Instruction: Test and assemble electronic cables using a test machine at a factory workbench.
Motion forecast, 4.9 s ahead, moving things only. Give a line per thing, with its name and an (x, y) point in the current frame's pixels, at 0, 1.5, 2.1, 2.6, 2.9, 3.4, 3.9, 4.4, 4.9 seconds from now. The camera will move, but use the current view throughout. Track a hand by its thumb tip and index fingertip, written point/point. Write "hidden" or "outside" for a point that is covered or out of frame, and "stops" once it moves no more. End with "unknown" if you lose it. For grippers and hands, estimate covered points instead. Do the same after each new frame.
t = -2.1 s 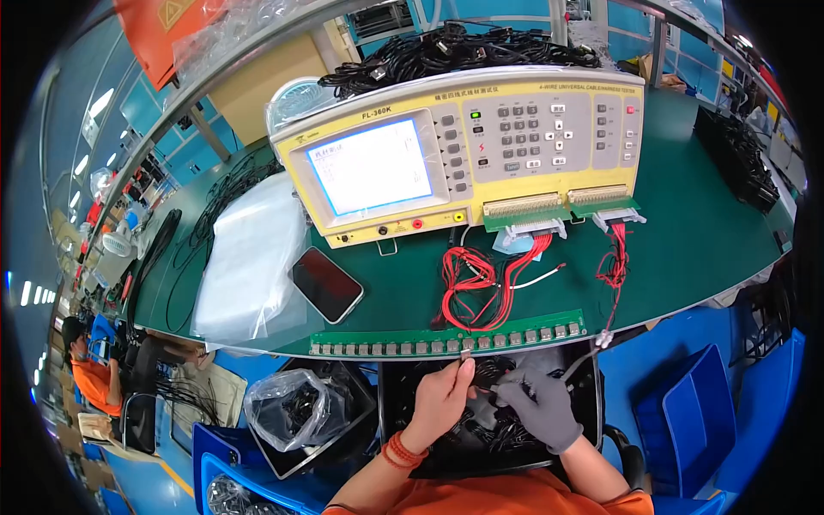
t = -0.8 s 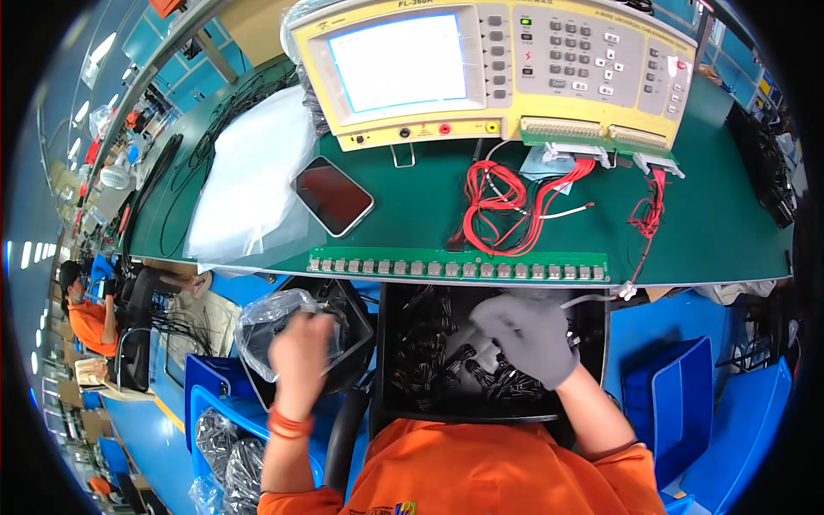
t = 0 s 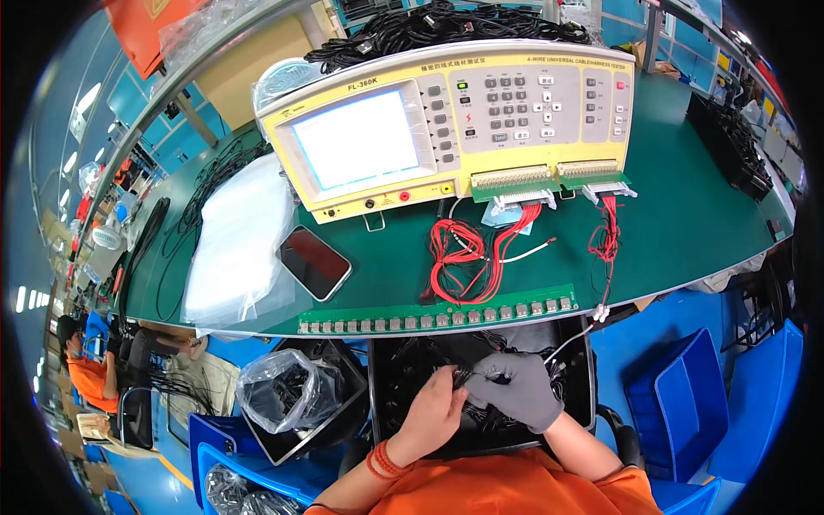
coiled black USB cable: (463, 379) (487, 405) (477, 351) (467, 350) (400, 381) hidden hidden hidden hidden
coiled black USB cable: hidden hidden hidden hidden hidden hidden (452, 365) (459, 373) (468, 379)
white test lead: (556, 351) (554, 403) (554, 339) (562, 340) (569, 352) (531, 329) (556, 348) (552, 350) (555, 355)
left hand: (465, 386)/(457, 374) (474, 386)/(482, 396) (462, 328)/(474, 353) (461, 327)/(475, 336) (398, 392)/(396, 387) (445, 382)/(435, 374) (463, 366)/(464, 370) (470, 376)/(466, 377) (477, 383)/(467, 377)
right hand: (474, 382)/(473, 378) (482, 389)/(477, 383) (491, 365)/(502, 347) (481, 364)/(486, 352) (509, 373)/(507, 369) (466, 366)/(468, 356) (487, 378)/(485, 361) (488, 385)/(492, 375) (485, 392)/(491, 382)

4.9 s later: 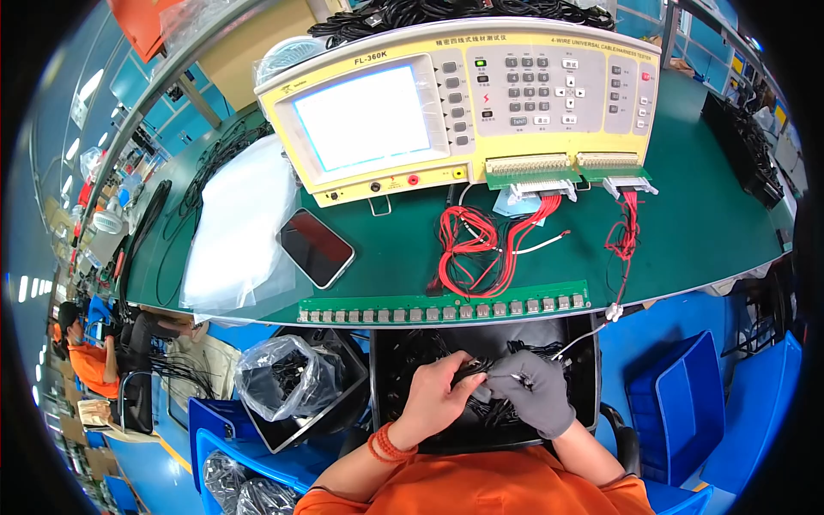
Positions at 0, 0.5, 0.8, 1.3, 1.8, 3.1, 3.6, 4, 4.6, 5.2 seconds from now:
coiled black USB cable: (471, 372) (486, 393) (492, 388) (469, 344) (280, 368) hidden hidden hidden hidden hidden
coiled black USB cable: hidden hidden hidden hidden hidden (444, 353) (457, 363) (479, 373) (480, 387) (482, 351)
white test lead: (561, 351) (566, 348) (575, 374) (560, 335) (552, 353) (556, 351) (555, 350) (554, 338) (541, 336) (566, 338)
left hand: (480, 377)/(470, 370) (484, 390)/(480, 388) (484, 375)/(482, 375) (462, 314)/(473, 334) (289, 367)/(260, 358) (452, 361)/(457, 362) (468, 373)/(464, 365) (459, 363)/(472, 364) (469, 368)/(472, 370) (468, 333)/(471, 343)
right hand: (488, 387)/(495, 376) (492, 377)/(490, 369) (487, 365)/(484, 360) (489, 365)/(500, 351) (460, 350)/(466, 344) (477, 374)/(476, 363) (476, 390)/(478, 375) (480, 379)/(487, 359) (478, 397)/(483, 382) (498, 361)/(504, 353)

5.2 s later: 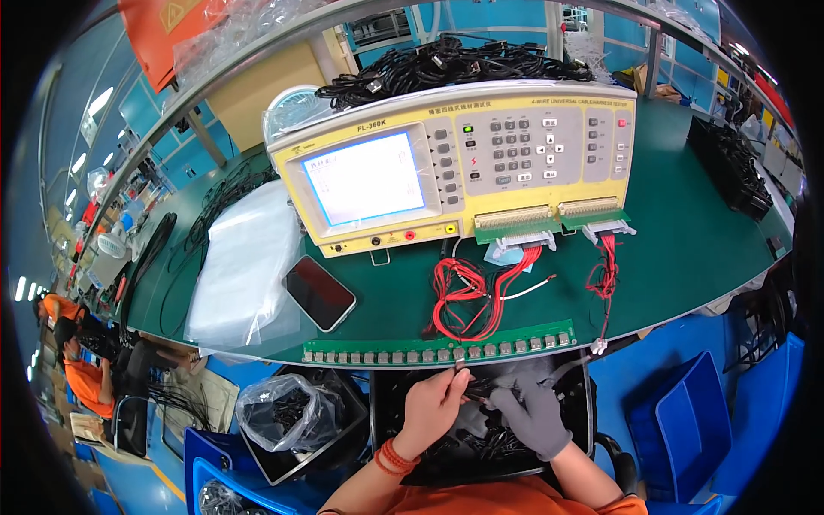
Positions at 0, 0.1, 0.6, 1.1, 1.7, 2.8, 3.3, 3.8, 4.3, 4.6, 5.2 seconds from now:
coiled black USB cable: (478, 389) (478, 393) (427, 418) hidden hidden hidden hidden hidden hidden hidden hidden
coiled black USB cable: hidden hidden hidden hidden (465, 405) (449, 384) (462, 394) (473, 408) (486, 414) (486, 403) (470, 378)
white test lead: (558, 373) (570, 393) (545, 391) (524, 380) (553, 391) (546, 385) (546, 382) (530, 362) (549, 377) (543, 366) (557, 372)
left hand: (465, 372)/(467, 382) (464, 371)/(475, 388) (422, 424)/(410, 412) (433, 416)/(447, 423) (467, 414)/(460, 406) (453, 392)/(454, 392) (466, 400)/(462, 399) (477, 417)/(474, 406) (466, 406)/(468, 421) (474, 405)/(469, 407) (461, 355)/(469, 378)
right hand: (493, 397)/(499, 390) (494, 404)/(501, 394) (471, 413)/(470, 409) (458, 436)/(456, 432) (478, 407)/(477, 404) (477, 406)/(478, 400) (478, 416)/(481, 409) (487, 405)/(496, 398) (478, 418)/(484, 402) (477, 394)/(477, 387) (489, 389)/(498, 375)

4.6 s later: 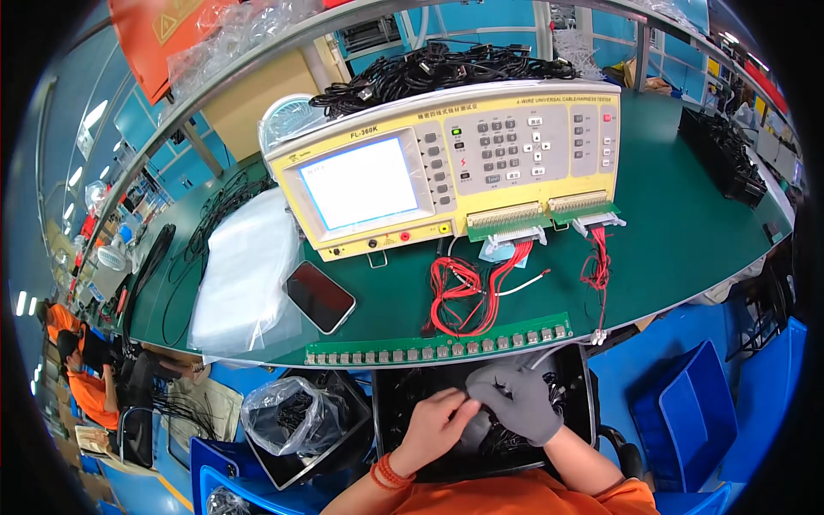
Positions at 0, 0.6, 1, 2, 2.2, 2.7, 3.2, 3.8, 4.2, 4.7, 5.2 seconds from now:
coiled black USB cable: (487, 397) (470, 372) (401, 406) hidden hidden hidden hidden hidden hidden hidden hidden
coiled black USB cable: hidden hidden hidden hidden (446, 396) hidden hidden hidden (422, 383) (443, 393) (463, 414)
white test lead: (541, 358) (555, 363) (531, 388) (555, 391) (561, 380) hidden hidden hidden (539, 377) (541, 376) (556, 381)
left hand: (475, 399)/(470, 402) (459, 351)/(469, 373) (397, 410)/(383, 416) (332, 410)/(317, 391) (413, 416)/(413, 409) (463, 398)/(451, 385) (463, 408)/(451, 393) (449, 393)/(444, 393) (434, 397)/(441, 397) (450, 402)/(445, 400) (470, 414)/(459, 410)
right hand: (477, 388)/(477, 381) (488, 382)/(497, 369) (437, 416)/(437, 410) (445, 427)/(467, 414) (455, 414)/(464, 409) (473, 389)/(462, 375) (476, 399)/(457, 393) (459, 396)/(454, 390) (457, 406)/(454, 395) (463, 410)/(464, 404) (476, 406)/(479, 398)

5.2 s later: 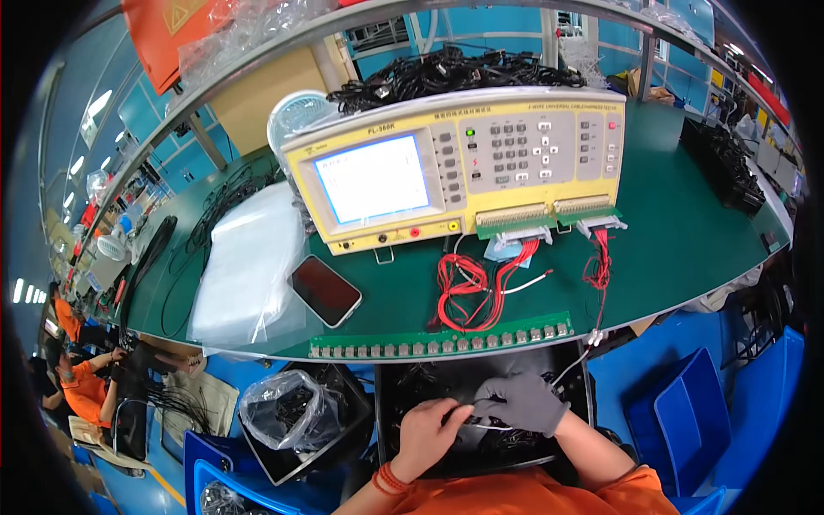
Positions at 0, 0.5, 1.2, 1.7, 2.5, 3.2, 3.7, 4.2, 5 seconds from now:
coiled black USB cable: (466, 412) (461, 425) (479, 380) (467, 366) hidden hidden hidden hidden hidden
coiled black USB cable: hidden hidden hidden hidden (423, 393) (441, 402) (449, 407) (466, 415) (470, 391)
white test lead: (558, 381) (561, 402) (539, 355) (564, 372) (541, 384) (550, 378) (555, 380) (550, 381) (569, 392)
left hand: (473, 412)/(462, 408) (459, 407)/(474, 413) (471, 372)/(462, 383) (460, 344)/(475, 361) (422, 397)/(430, 392) (457, 398)/(456, 396) (469, 411)/(468, 407) (476, 429)/(478, 407) (466, 387)/(469, 388)
right hand: (479, 404)/(482, 396) (480, 412)/(469, 405) (492, 379)/(493, 371) (486, 362)/(487, 363) (441, 407)/(454, 401) (478, 403)/(476, 391) (481, 413)/(479, 402) (470, 420)/(468, 403) (481, 386)/(482, 379)

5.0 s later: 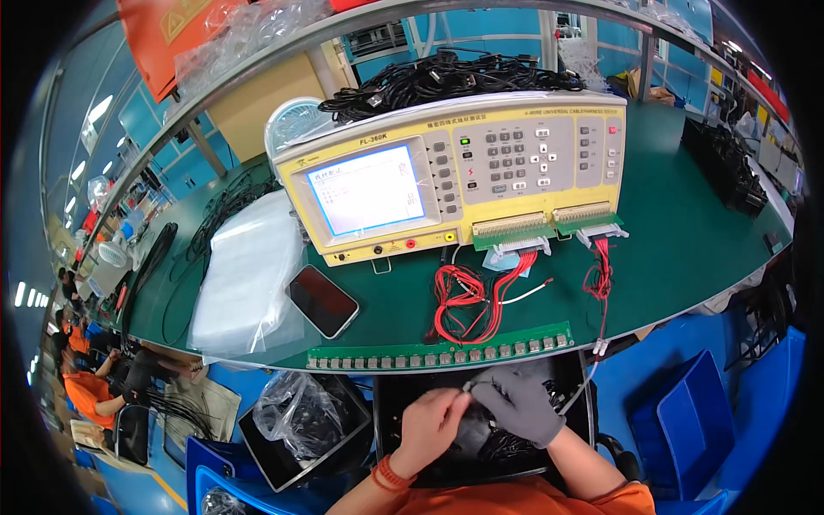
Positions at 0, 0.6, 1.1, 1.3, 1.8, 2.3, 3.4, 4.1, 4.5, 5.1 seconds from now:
coiled black USB cable: hidden hidden hidden hidden hidden hidden (487, 419) (484, 415) (459, 417) (476, 428)
white test lead: (569, 403) (560, 380) (546, 410) (547, 398) (552, 396) (584, 398) (588, 395) (584, 401) (553, 385) (559, 387)
left hand: (465, 397)/(469, 398) (460, 375)/(478, 391) (315, 410)/(285, 385) (402, 431)/(393, 409) (428, 435)/(415, 393) (528, 459)/(551, 436) (480, 416)/(483, 424) (477, 409)/(493, 422) (469, 412)/(471, 424) (480, 431)/(483, 420)
right hand: (480, 397)/(481, 390) (495, 403)/(495, 393) (427, 441)/(450, 436) (432, 422)/(445, 422) (436, 421)/(442, 417) (580, 372)/(577, 357) (507, 427)/(514, 414) (488, 420)/(495, 403) (498, 418)/(496, 409) (490, 430)/(491, 421)

